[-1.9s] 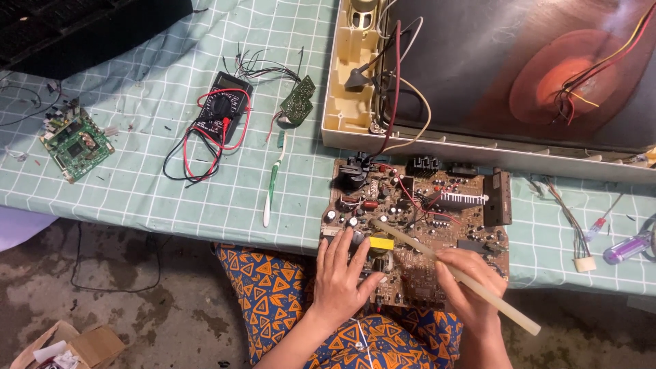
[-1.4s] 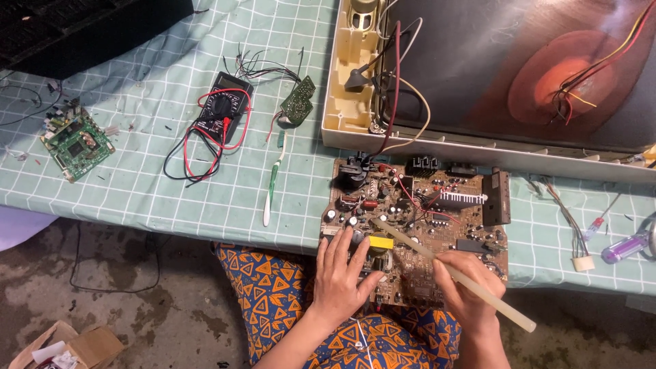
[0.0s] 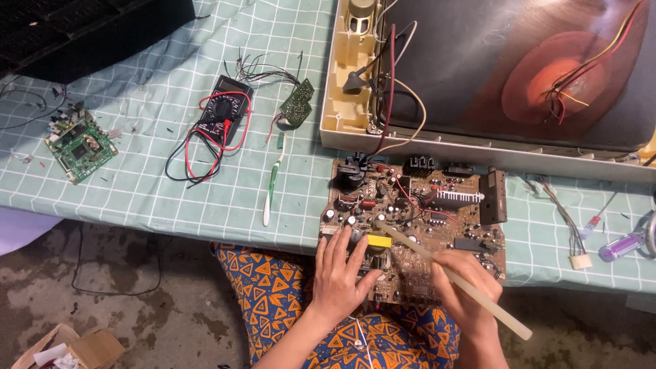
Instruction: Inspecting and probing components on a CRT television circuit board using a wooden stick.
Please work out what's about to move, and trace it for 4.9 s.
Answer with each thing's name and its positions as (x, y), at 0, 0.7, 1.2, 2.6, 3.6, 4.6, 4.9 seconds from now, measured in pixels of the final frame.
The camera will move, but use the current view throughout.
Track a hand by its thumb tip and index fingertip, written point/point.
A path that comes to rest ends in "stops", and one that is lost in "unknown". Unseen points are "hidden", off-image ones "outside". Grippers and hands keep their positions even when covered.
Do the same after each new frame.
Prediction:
long pale translucent stick: (454, 279) (451, 277) (472, 287) (460, 278) (457, 271) (451, 243) (451, 240)
right hand: (432, 267)/(435, 258) (430, 264)/(433, 258) (456, 272)/(458, 267) (442, 258)/(445, 255) (432, 257)/(435, 253) (424, 236)/(422, 233) (416, 233)/(415, 228)

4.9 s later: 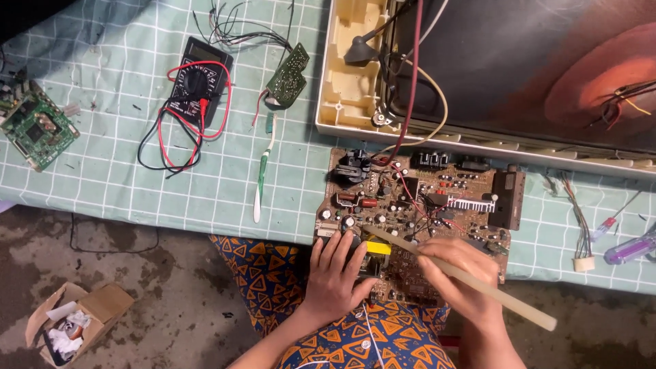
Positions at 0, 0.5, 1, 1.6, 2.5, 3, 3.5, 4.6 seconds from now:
long pale translucent stick: (457, 275) (452, 280) (448, 274) (457, 269) (454, 262) (458, 259) (458, 263) (463, 253)
right hand: (419, 260)/(418, 254) (409, 259)/(406, 252) (406, 259)/(405, 251) (413, 252)/(409, 245) (417, 250)/(414, 245) (421, 249)/(418, 242) (414, 251)/(411, 244) (419, 247)/(425, 237)

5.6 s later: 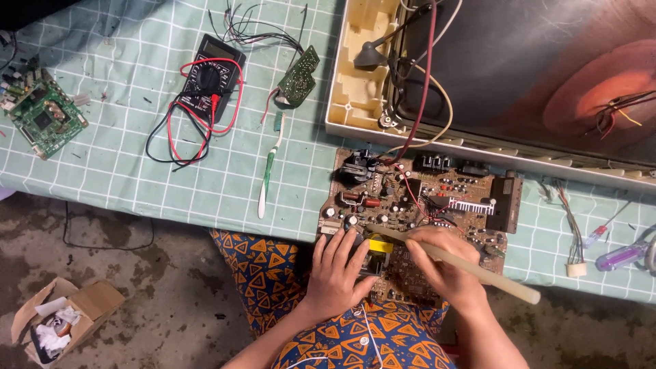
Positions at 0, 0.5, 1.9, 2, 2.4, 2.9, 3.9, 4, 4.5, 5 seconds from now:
long pale translucent stick: (452, 261) (445, 265) (447, 266) (448, 263) (455, 261) (451, 265) (457, 270) (454, 270) (410, 273) (406, 275)
right hand: (408, 249)/(410, 243) (403, 248)/(406, 243) (399, 247)/(399, 241) (401, 247)/(401, 241) (402, 247)/(400, 240) (401, 247)/(398, 242) (402, 248)/(403, 241) (397, 247)/(398, 241) (367, 248)/(371, 243) (365, 250)/(366, 242)

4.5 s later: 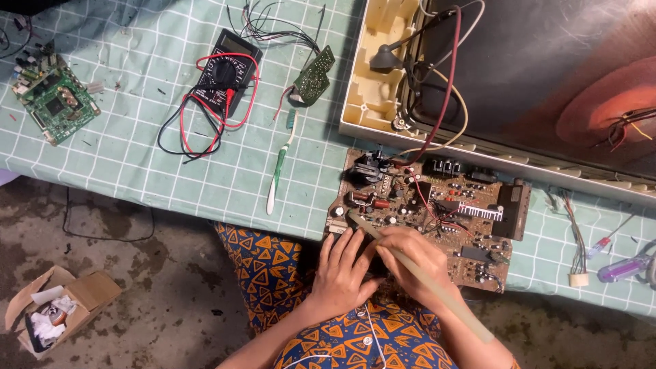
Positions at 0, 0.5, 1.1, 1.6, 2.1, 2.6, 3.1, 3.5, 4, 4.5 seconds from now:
long pale translucent stick: (419, 275) (417, 276) (411, 267) (417, 246) (416, 250) (416, 257) (415, 259) (420, 261) (409, 273) (405, 277)
right hand: (377, 248)/(382, 243) (376, 249)/(378, 242) (371, 243)/(382, 234) (367, 232)/(389, 231) (363, 234)/(376, 229) (363, 239)/(377, 234) (365, 238)/(369, 228) (369, 240)/(371, 230) (373, 245)/(374, 240) (376, 248)/(376, 251)

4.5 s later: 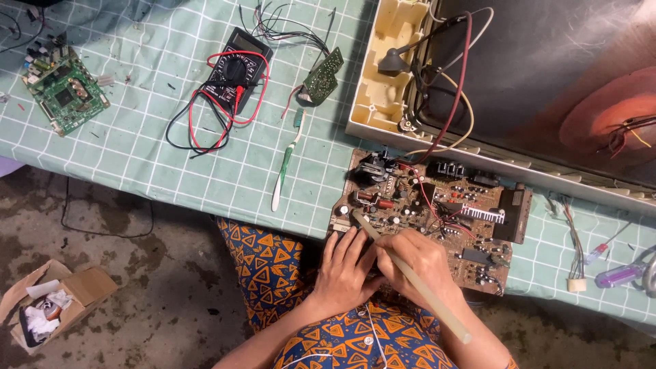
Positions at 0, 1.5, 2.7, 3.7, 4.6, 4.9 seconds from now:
long pale translucent stick: (410, 275) (413, 278) (427, 269) (413, 248) (402, 245) (395, 245)
right hand: (382, 246)/(382, 248) (382, 247)/(380, 248) (384, 239)/(386, 234) (367, 219)/(381, 236) (372, 227)/(386, 237) (370, 224)/(385, 236)

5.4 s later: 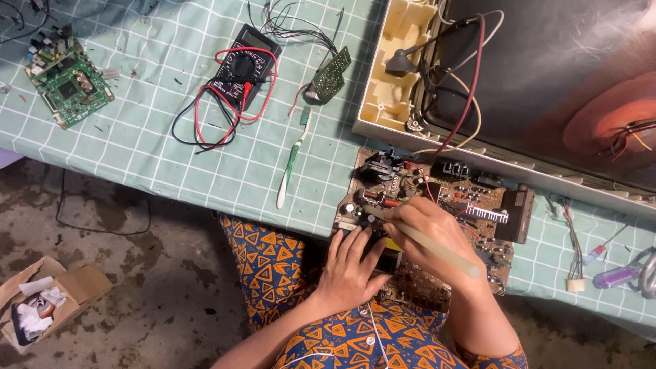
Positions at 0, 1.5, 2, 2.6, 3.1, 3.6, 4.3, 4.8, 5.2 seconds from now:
long pale translucent stick: (420, 240) (420, 204) (439, 211) (492, 255) (502, 265) (499, 264) (500, 271) (511, 276) (551, 324)
left hand: (391, 275)/(384, 240) (392, 274)/(384, 242) (394, 274)/(384, 243) (393, 276)/(385, 243) (400, 292)/(372, 239) (419, 303)/(404, 255) (406, 274)/(410, 265) (400, 268)/(399, 245) (405, 274)/(407, 260)
right hand: (389, 225)/(394, 226) (385, 210)/(387, 205) (391, 206)/(405, 218) (451, 233)/(443, 243) (499, 252)/(480, 256) (495, 252)/(477, 256) (489, 257)/(472, 264) (508, 264)/(485, 267) (533, 296)/(531, 281)

